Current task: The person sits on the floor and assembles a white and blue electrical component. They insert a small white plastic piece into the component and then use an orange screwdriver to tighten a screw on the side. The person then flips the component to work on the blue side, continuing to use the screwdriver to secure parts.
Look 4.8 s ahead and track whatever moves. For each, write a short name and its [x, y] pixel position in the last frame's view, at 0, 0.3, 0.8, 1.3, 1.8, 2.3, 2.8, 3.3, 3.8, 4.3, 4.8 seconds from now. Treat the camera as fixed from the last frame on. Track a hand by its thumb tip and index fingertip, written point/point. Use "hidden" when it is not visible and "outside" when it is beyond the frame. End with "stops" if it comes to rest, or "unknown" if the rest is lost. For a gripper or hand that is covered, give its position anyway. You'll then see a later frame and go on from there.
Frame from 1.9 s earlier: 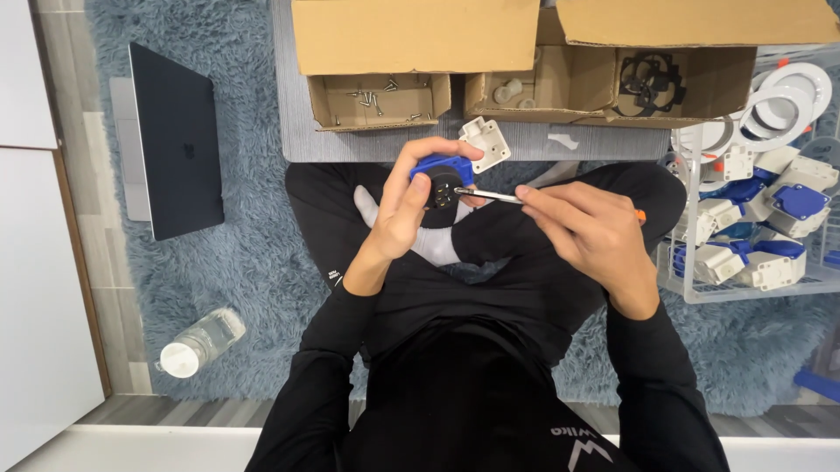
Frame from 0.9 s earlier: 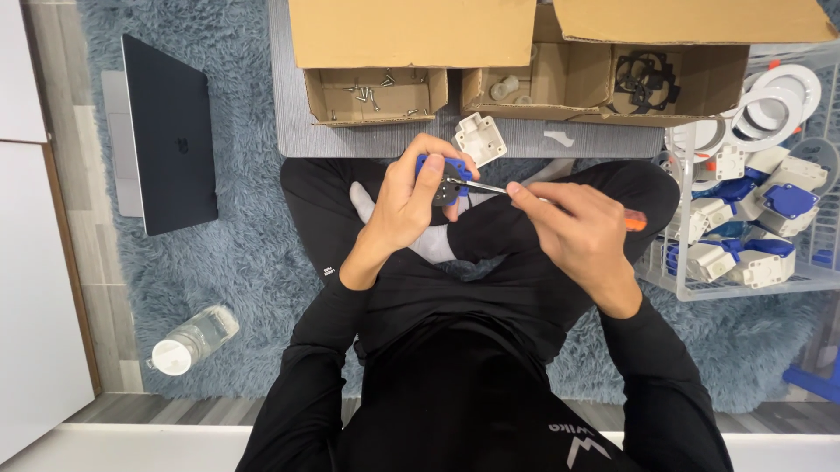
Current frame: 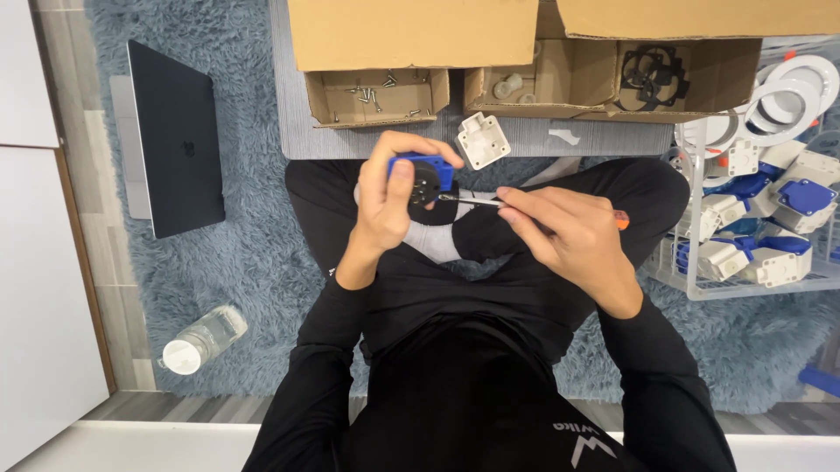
blue and black socket with hinged lid: [423, 180] [437, 189] [447, 192] [398, 169] [434, 185] [444, 184] [432, 173] [428, 171] [439, 175] [446, 180] [402, 170]
left hand: [404, 158]/[433, 155] [426, 163]/[454, 160] [441, 166]/[465, 175] [381, 158]/[409, 150] [420, 159]/[445, 161] [429, 147]/[456, 162] [408, 150]/[439, 150] [398, 143]/[436, 148] [423, 145]/[450, 151] [429, 145]/[454, 159] [386, 164]/[408, 149]
right hand: [503, 206]/[497, 192] [504, 203]/[503, 194] [504, 217]/[496, 209] [512, 209]/[507, 198] [494, 209]/[494, 199] [502, 199]/[500, 193] [491, 211]/[477, 205] [506, 193]/[500, 180] [503, 188]/[501, 182] [503, 197]/[495, 191] [510, 197]/[499, 188]

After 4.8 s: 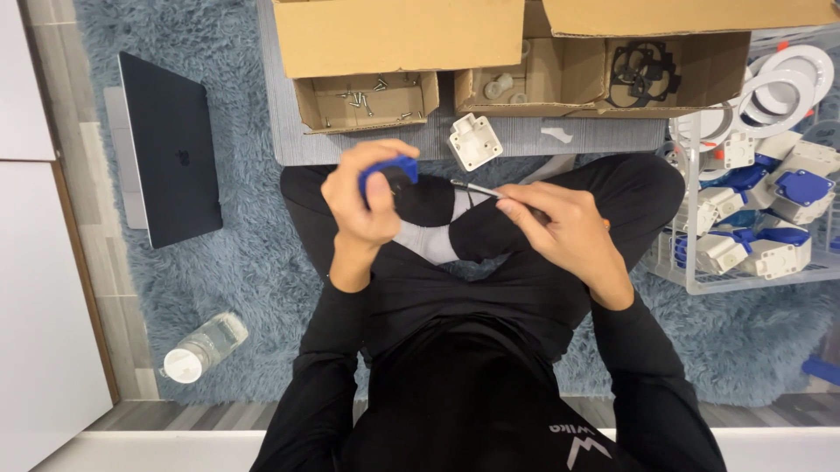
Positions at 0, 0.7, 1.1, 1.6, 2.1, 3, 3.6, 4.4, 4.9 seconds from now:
blue and black socket with hinged lid: [391, 178] [428, 187] [436, 190] [387, 164] [446, 191] [465, 202] [466, 212] [471, 217] [456, 214]
orange-handled screwdriver: [529, 205] [532, 203] [540, 202] [537, 198] [520, 224] [507, 233] [530, 227] [544, 219] [509, 239]
left hand: [375, 173]/[397, 157] [408, 172]/[444, 160] [422, 166]/[451, 166] [373, 173]/[388, 132] [480, 210]/[460, 159] [445, 186]/[474, 166] [441, 178]/[479, 180] [451, 202]/[475, 199] [440, 203]/[462, 176]
right hand: [501, 200]/[490, 192] [496, 198]/[495, 191] [505, 197]/[502, 187] [507, 195]/[505, 187] [483, 210]/[496, 174] [461, 216]/[479, 171] [467, 242]/[485, 183] [493, 247]/[501, 195] [449, 236]/[471, 195]

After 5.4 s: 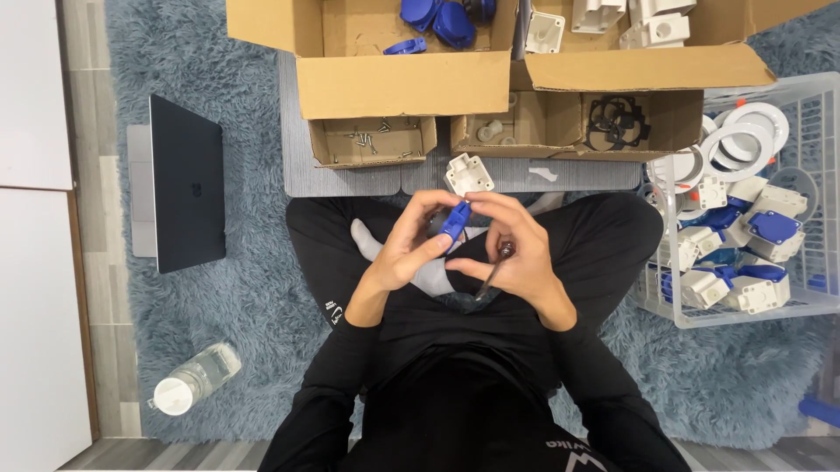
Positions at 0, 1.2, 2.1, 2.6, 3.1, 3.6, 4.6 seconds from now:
orange-handled screwdriver: [503, 256] [510, 251] [514, 252] [521, 255] [520, 249] stops
left hand: [451, 240]/[459, 200] [442, 221]/[455, 197] [463, 239]/[458, 191] [462, 237]/[457, 189] [469, 246]/[460, 203] [464, 242]/[453, 188] [459, 238]/[457, 204]
right hand: [449, 259]/[474, 205] [474, 232]/[475, 208] [484, 231]/[482, 205] [476, 233]/[477, 214] [488, 226]/[484, 198] [484, 224]/[483, 203] [483, 230]/[480, 203]

